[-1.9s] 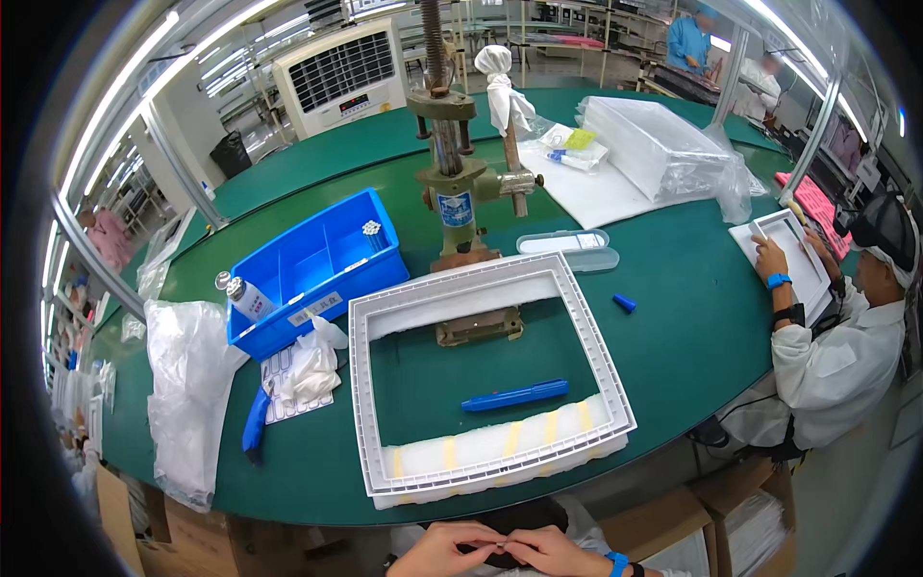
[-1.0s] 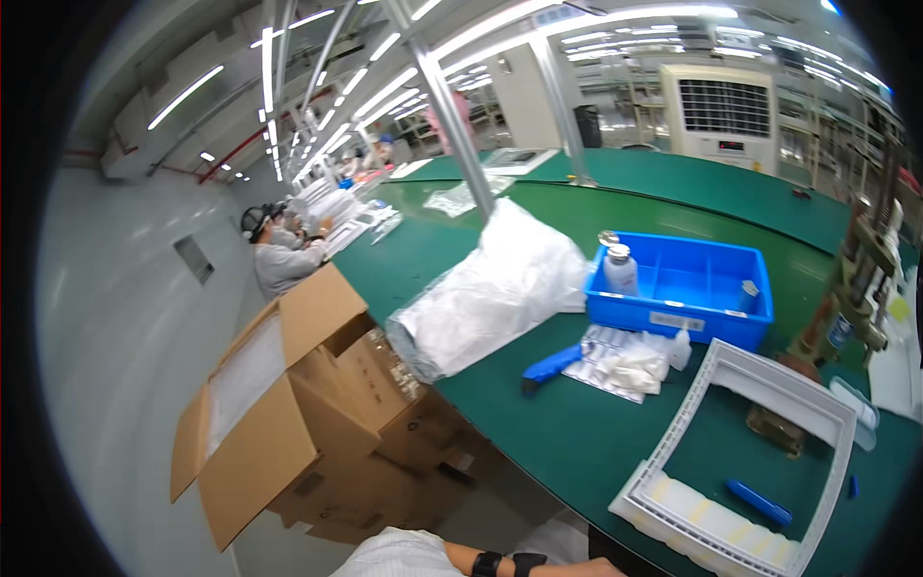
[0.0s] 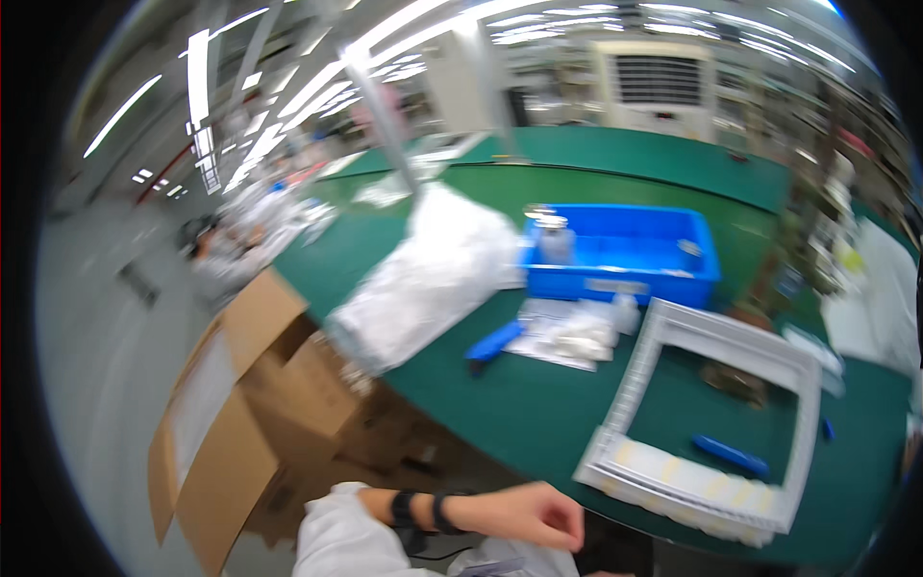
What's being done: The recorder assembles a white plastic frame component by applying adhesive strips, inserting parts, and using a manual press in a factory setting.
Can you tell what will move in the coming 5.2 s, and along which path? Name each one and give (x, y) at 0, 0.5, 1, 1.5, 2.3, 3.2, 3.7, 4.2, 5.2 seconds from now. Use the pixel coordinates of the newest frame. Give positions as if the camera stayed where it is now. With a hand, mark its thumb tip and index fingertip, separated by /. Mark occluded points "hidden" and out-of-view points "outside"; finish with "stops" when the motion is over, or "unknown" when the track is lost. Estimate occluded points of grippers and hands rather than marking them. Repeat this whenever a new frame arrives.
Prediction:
blue pen-shaped tester: (730, 454) (730, 454) (730, 454) (730, 454) (730, 454) (730, 454) (730, 454) (730, 454) (750, 381)
thin silver rod of stacked magnets: hidden outside outside (581, 576) (581, 574) (579, 573) (597, 572) (808, 488) (788, 397)
left hand: (573, 544)/(576, 547) (715, 315)/(720, 313) (723, 311)/(725, 311) (733, 328)/(734, 324) (736, 330)/(733, 327) (733, 327)/(730, 326) (737, 328)/(735, 326) (740, 330)/(740, 325) (647, 350)/(652, 349)
right hand: outside outside outside outside/(576, 576) (583, 575)/(573, 573) (583, 575)/(573, 572) (601, 576)/(591, 574) (757, 472)/(767, 461) (744, 362)/(757, 379)

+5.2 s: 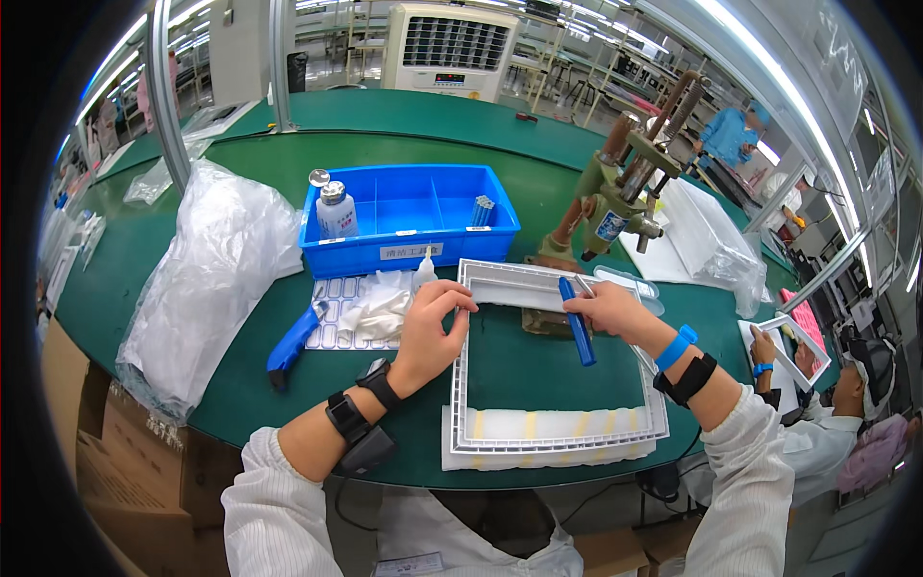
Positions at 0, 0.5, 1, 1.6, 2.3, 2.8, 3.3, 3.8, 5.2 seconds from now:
blue pen-shaped tester: (577, 322) (573, 328) (577, 329) (581, 326) (576, 338) (565, 373) stops
thin silver rod of stacked magnets: (620, 329) (619, 347) (620, 350) (626, 356) (628, 358) (581, 413) (535, 548) (520, 546) hidden
left hand: (462, 313)/(468, 310) (463, 313)/(469, 311) (463, 313)/(469, 313) (464, 314)/(471, 313) (465, 313)/(470, 313) (544, 422)/(561, 399) (525, 550)/(530, 541) (507, 546)/(511, 538) (510, 547)/(513, 540)
right hand: (566, 305)/(581, 318) (554, 311)/(570, 324) (558, 316)/(566, 328) (570, 306)/(571, 324) (564, 326)/(575, 340) (577, 424)/(585, 411) (533, 551)/(524, 542) (517, 556)/(516, 543) (520, 550)/(519, 549)

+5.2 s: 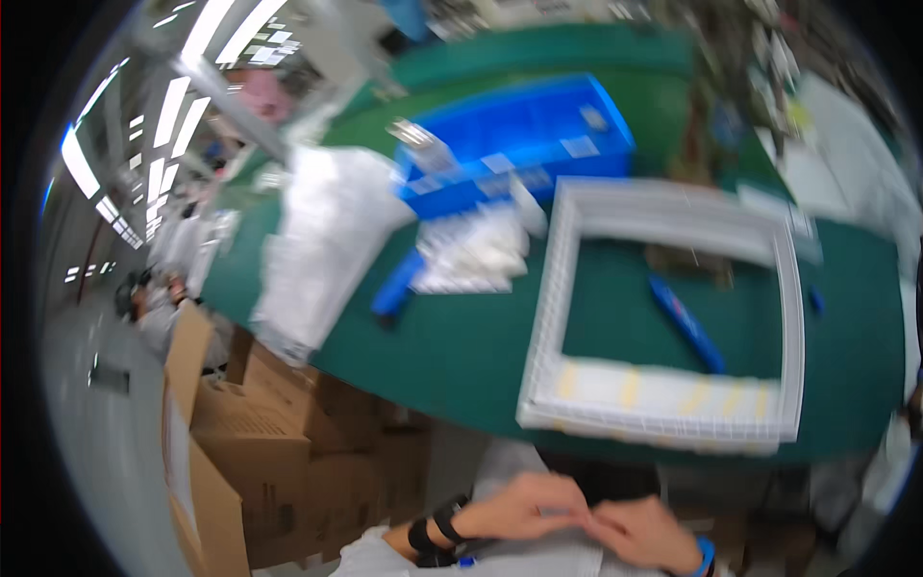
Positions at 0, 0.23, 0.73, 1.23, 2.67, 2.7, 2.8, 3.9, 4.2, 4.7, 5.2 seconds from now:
left hand: (580, 523)/(586, 517) (594, 518)/(594, 511) (592, 513)/(591, 509) (528, 475)/(523, 468) (567, 517)/(566, 511) (566, 517)/(565, 511) (564, 519)/(561, 513) (535, 268)/(538, 261) (546, 289)/(550, 278) (547, 292)/(558, 278) (538, 272)/(545, 253)
right hand: (591, 529)/(593, 527) (599, 523)/(602, 528) (602, 514)/(599, 524) (602, 489)/(596, 502) (582, 520)/(587, 519) (580, 521)/(586, 519) (576, 522)/(584, 520) (584, 501)/(583, 497) (586, 493)/(587, 495) stops

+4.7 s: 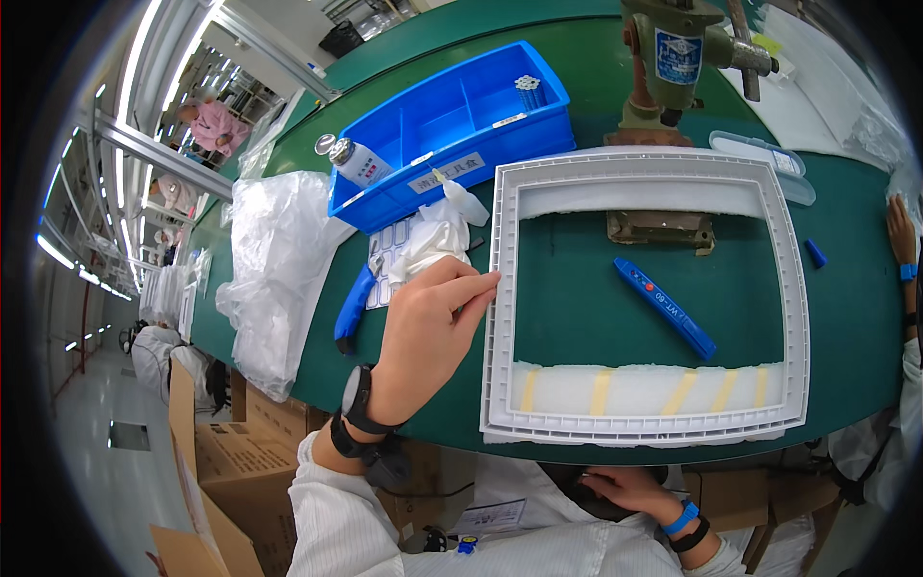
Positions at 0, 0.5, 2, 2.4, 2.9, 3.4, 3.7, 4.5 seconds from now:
thin silver rod of stacked magnets: hidden hidden (635, 491) (644, 495) (650, 488) (642, 491) (638, 493) (660, 494)
left hand: (488, 295)/(496, 278) (474, 275)/(483, 250) (565, 491)/(576, 476) (574, 498)/(582, 491) (579, 502)/(577, 494) (569, 503)/(565, 499) (563, 492)/(561, 489) (577, 528)/(583, 522)
right hand: (586, 482)/(586, 485) (586, 480)/(589, 485) (586, 491)/(591, 489) (590, 501)/(594, 501) (588, 506)/(594, 504) (581, 513)/(589, 509) (580, 506)/(587, 500) (596, 488)/(598, 478)

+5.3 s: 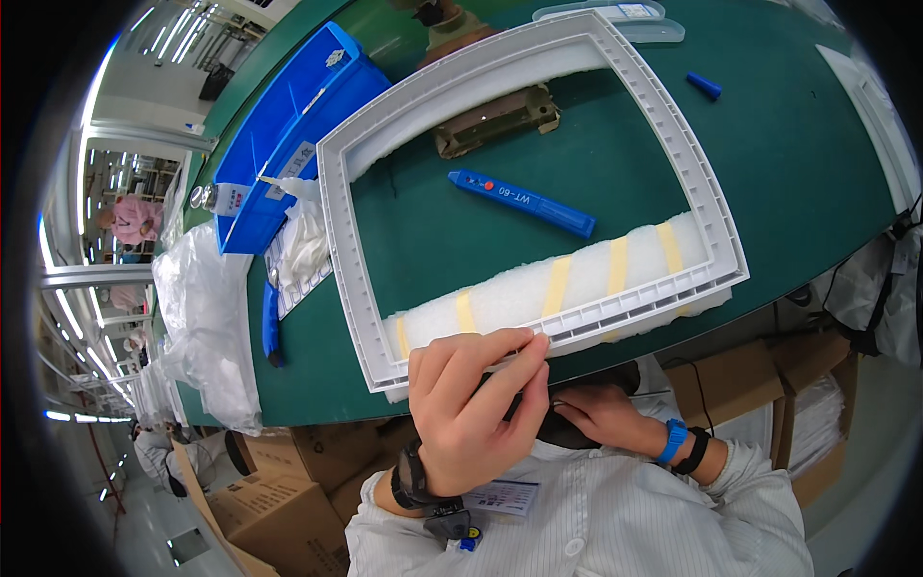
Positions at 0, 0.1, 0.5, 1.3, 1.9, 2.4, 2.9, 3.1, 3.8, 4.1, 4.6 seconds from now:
left hand: (532, 363)/(539, 346) (528, 360)/(537, 341) (528, 374)/(536, 369) (560, 437)/(559, 427) (563, 451)/(555, 446) (561, 454)/(550, 457) (566, 443)/(572, 426) (564, 441)/(572, 428) (573, 439)/(557, 431) (572, 435)/(553, 429) (558, 437)/(545, 437)
right hand: (559, 410)/(560, 402) (560, 410)/(560, 401) (564, 406)/(559, 396) (574, 435)/(581, 425) (575, 454)/(576, 445) (572, 466)/(571, 455) (586, 441)/(589, 433) (583, 438)/(585, 429) (569, 439)/(571, 431) (566, 440)/(566, 434) (560, 437)/(560, 431)

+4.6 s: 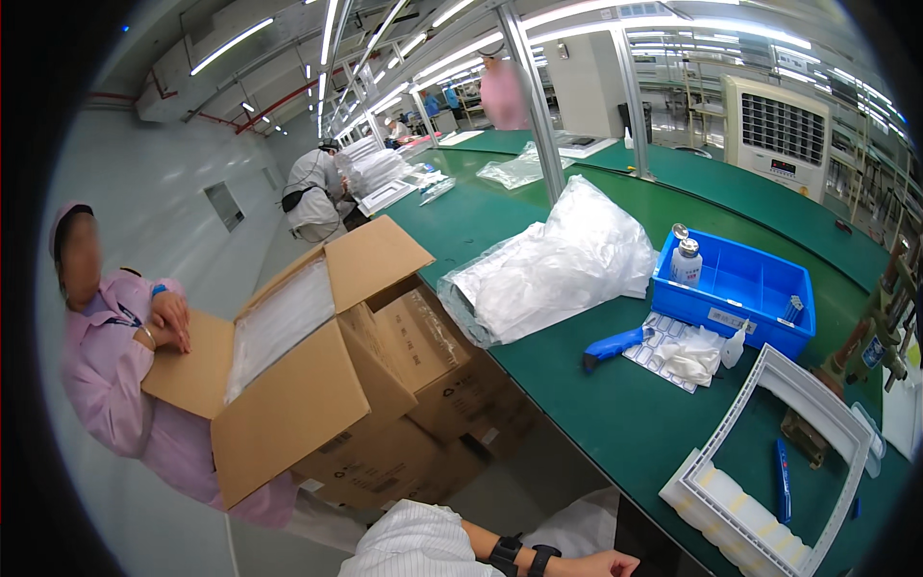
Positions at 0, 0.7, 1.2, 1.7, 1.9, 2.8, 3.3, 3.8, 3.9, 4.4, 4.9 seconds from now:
left hand: outside outside (642, 558)/(641, 553) (839, 484)/(839, 484) (845, 494)/(842, 494) (843, 489)/(846, 488) (835, 495)/(843, 495) stops

